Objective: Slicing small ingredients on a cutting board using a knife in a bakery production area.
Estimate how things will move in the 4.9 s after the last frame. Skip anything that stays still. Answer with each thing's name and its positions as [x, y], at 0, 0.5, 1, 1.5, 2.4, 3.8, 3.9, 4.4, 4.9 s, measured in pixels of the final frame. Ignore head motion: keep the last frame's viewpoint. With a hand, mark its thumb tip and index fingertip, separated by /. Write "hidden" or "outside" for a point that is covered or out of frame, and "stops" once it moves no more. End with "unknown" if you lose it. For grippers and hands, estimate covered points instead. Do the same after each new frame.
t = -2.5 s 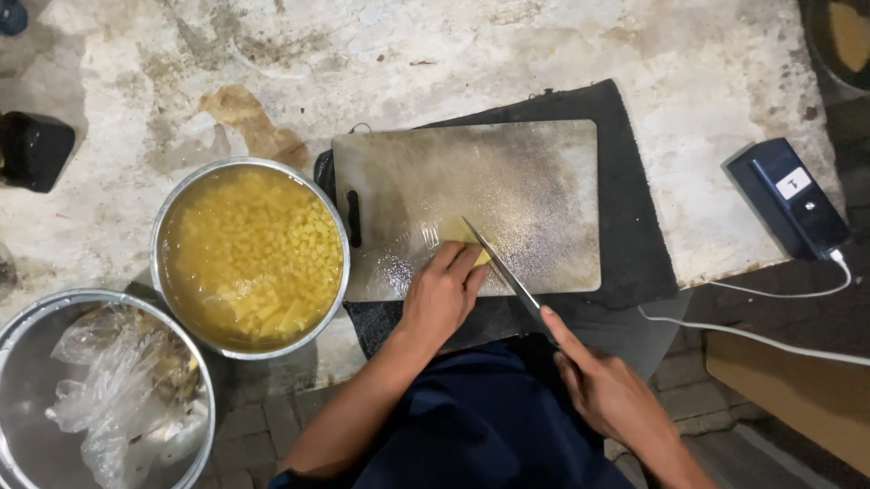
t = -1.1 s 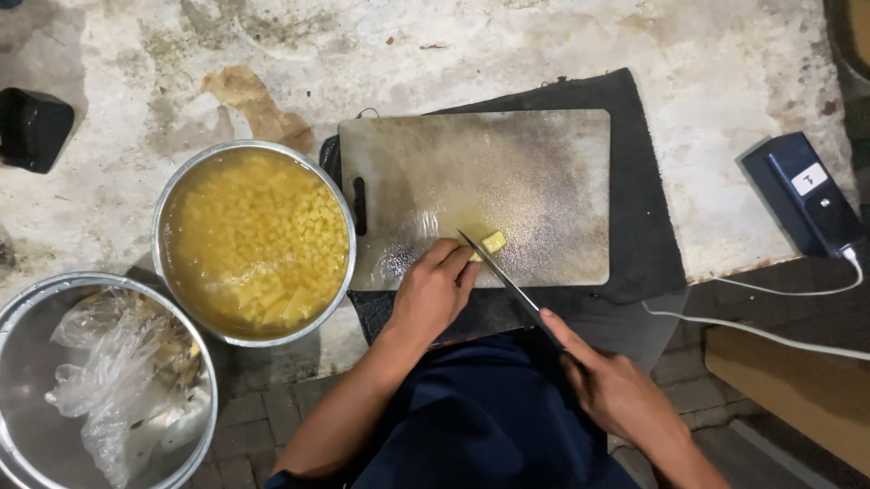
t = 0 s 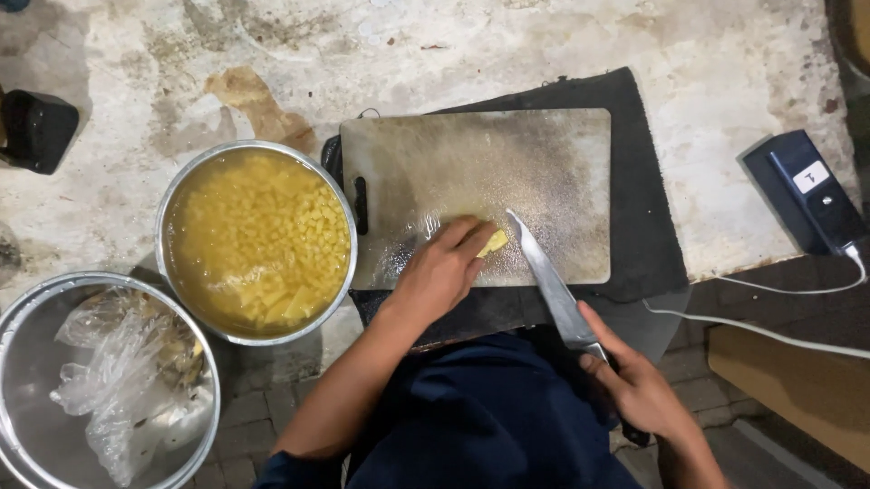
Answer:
kitchen knife: [565, 312] [518, 302] [448, 298] [473, 307] [522, 295] [542, 300] [542, 307] [536, 306] [528, 306]
yellow potato piece: [492, 243] [478, 248] [369, 259] hidden hidden hidden hidden hidden hidden
left hand: [477, 259]/[493, 225] [481, 256]/[489, 231] [381, 254]/[373, 231] [256, 228]/[252, 234] [230, 204]/[257, 186] [489, 262]/[496, 266] [488, 263]/[494, 269] [489, 266]/[495, 267] [483, 271]/[486, 266]
right hand: [585, 357]/[580, 302] [535, 342]/[529, 284] [478, 347]/[454, 282] [510, 356]/[488, 288] [548, 351]/[542, 282] [587, 374]/[567, 315] [588, 381]/[570, 322] [580, 381]/[561, 323] [573, 382]/[552, 323]

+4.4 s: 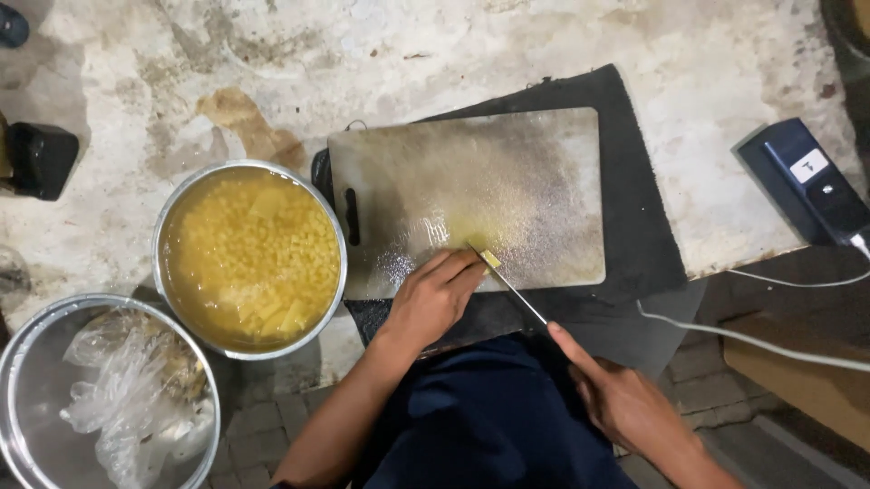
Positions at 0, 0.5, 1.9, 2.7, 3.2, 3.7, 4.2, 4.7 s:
kitchen knife: [530, 308] [521, 309] [531, 302] [519, 305] [517, 307] [555, 324] [514, 315] [424, 295]
yellow potato piece: [489, 261] [486, 261] [480, 252] [481, 255] [479, 253] [477, 255] [474, 253] [353, 251]
left hand: [478, 272]/[483, 272] [472, 277]/[474, 272] [486, 268]/[478, 237] [481, 270]/[483, 256] [478, 273]/[477, 258] [479, 276]/[480, 235] [480, 266]/[476, 233] [361, 264]/[339, 242]
right hand: [577, 384]/[555, 325] [569, 385]/[546, 326] [566, 386]/[554, 322] [550, 380]/[539, 319] [550, 384]/[538, 323] [577, 373]/[569, 312] [533, 358]/[527, 300] [465, 356]/[438, 290]

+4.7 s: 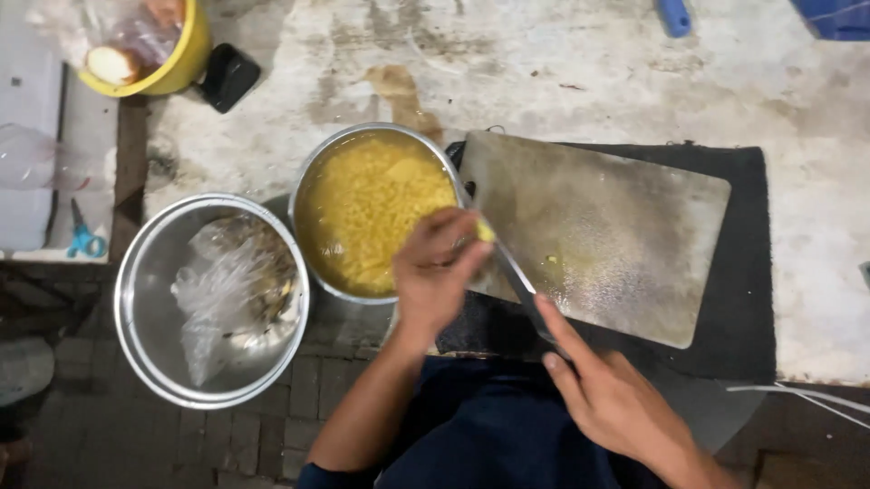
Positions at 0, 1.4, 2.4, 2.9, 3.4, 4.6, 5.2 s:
kitchen knife: [527, 295] [641, 327] [623, 330] [609, 327] [614, 324] [627, 330] [610, 336]
broad yellow potato slice: [405, 170] [407, 173] [594, 268] [599, 263] [595, 265] stops
left hand: [486, 245]/[474, 220] [401, 174]/[407, 170] [580, 282]/[591, 266] [589, 275]/[592, 271] [584, 271]/[589, 270] [573, 275]/[579, 276] [576, 277]/[586, 277]
right hand: [551, 363]/[541, 294] [643, 393]/[668, 329] [632, 409]/[643, 346] [626, 413]/[628, 351] [642, 413]/[635, 348] [638, 393]/[640, 329] [632, 403]/[628, 340]

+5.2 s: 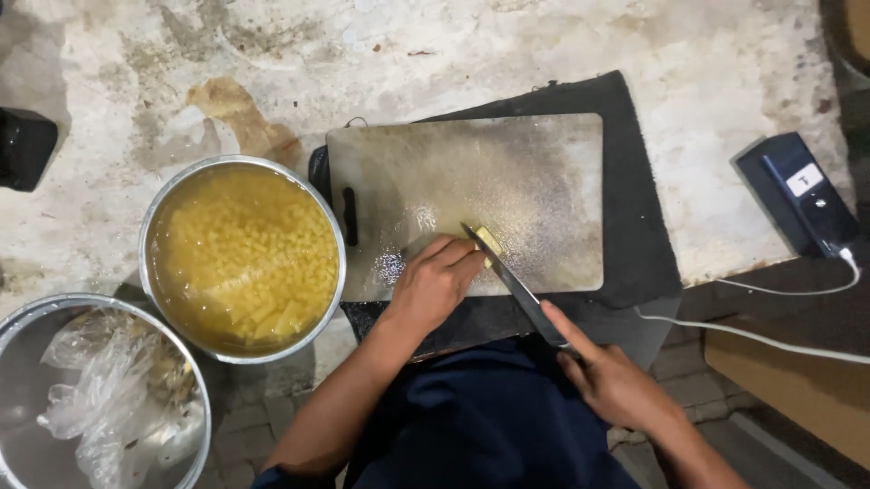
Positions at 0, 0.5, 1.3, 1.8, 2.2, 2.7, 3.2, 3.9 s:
kitchen knife: [529, 303] [552, 307] [527, 300] [527, 307] [525, 308] [517, 311] [512, 311] [536, 318]
broad yellow potato slice: [487, 246] [492, 255] [486, 257] stops
left hand: [476, 261]/[485, 259] [496, 269]/[490, 245] [496, 269]/[486, 246] [486, 271]/[486, 255] [482, 274]/[485, 257] [478, 274]/[485, 260] [472, 274]/[476, 262] [473, 275]/[502, 240]
right hand: [562, 362]/[546, 301] [576, 380]/[573, 313] [559, 377]/[548, 313] [560, 382]/[549, 316] [553, 373]/[544, 309] [547, 375]/[534, 310] [549, 384]/[534, 317] [550, 373]/[551, 308]

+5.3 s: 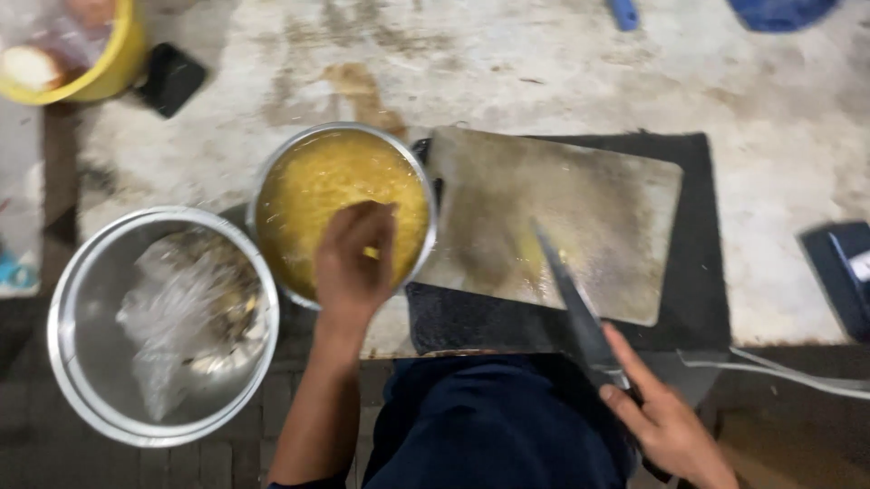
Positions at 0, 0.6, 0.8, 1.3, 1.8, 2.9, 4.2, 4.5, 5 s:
kitchen knife: [586, 327] [580, 348] [532, 331] [546, 318] [553, 321] [543, 321] stops
left hand: [395, 227]/[404, 211] [539, 267]/[543, 265] [449, 239]/[454, 230] [368, 287]/[339, 210] [349, 236]/[346, 191] [356, 247]/[338, 189] [377, 224]/[379, 191] [367, 204]/[365, 196] [327, 194]/[345, 209]
right hand: [605, 390]/[604, 326] [591, 399]/[594, 335] [558, 381]/[551, 316] [566, 372]/[564, 306] [571, 377]/[570, 311] [561, 375]/[558, 313] stops

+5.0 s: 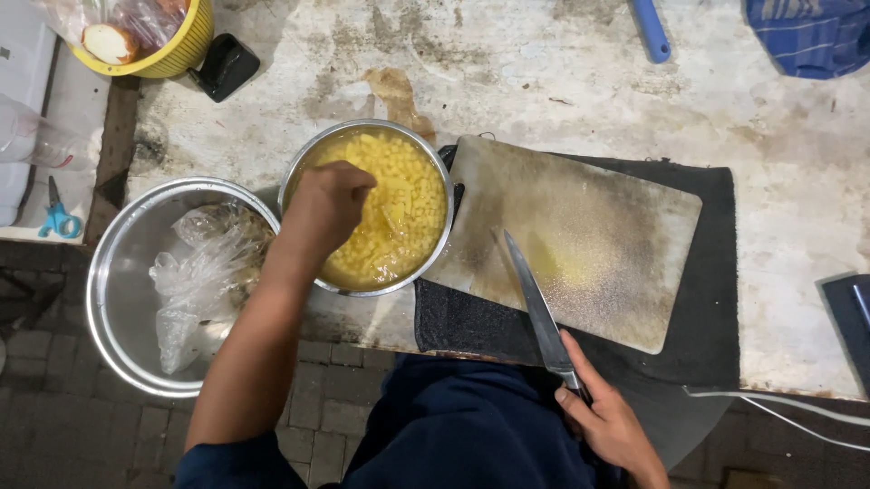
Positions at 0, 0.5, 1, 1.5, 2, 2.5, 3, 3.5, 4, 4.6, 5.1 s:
kitchen knife: [546, 334] [550, 335] [612, 338] [596, 340] [601, 340] [589, 335] [614, 346] [603, 345] [603, 346] [596, 347] [589, 347]
narrow yellow potato wedge: hidden [394, 200] [525, 246] [566, 274] [575, 274] stops
left hand: [351, 184]/[367, 200] [395, 200]/[385, 206] [515, 249]/[519, 247] [548, 271]/[554, 258] [567, 273]/[570, 275] [573, 271]/[577, 273] [581, 283]/[577, 273] [582, 283]/[577, 271] [574, 282]/[576, 271] [568, 281]/[571, 275] [563, 279]/[565, 275]
right hand: [559, 390]/[563, 330] [562, 390]/[567, 331] [613, 392]/[629, 339] [603, 415]/[615, 356] [620, 415]/[619, 358] [602, 405]/[605, 346] [623, 425]/[633, 364] [618, 427]/[620, 363] [621, 428]/[622, 369] [616, 432]/[616, 368] [606, 429]/[608, 367]

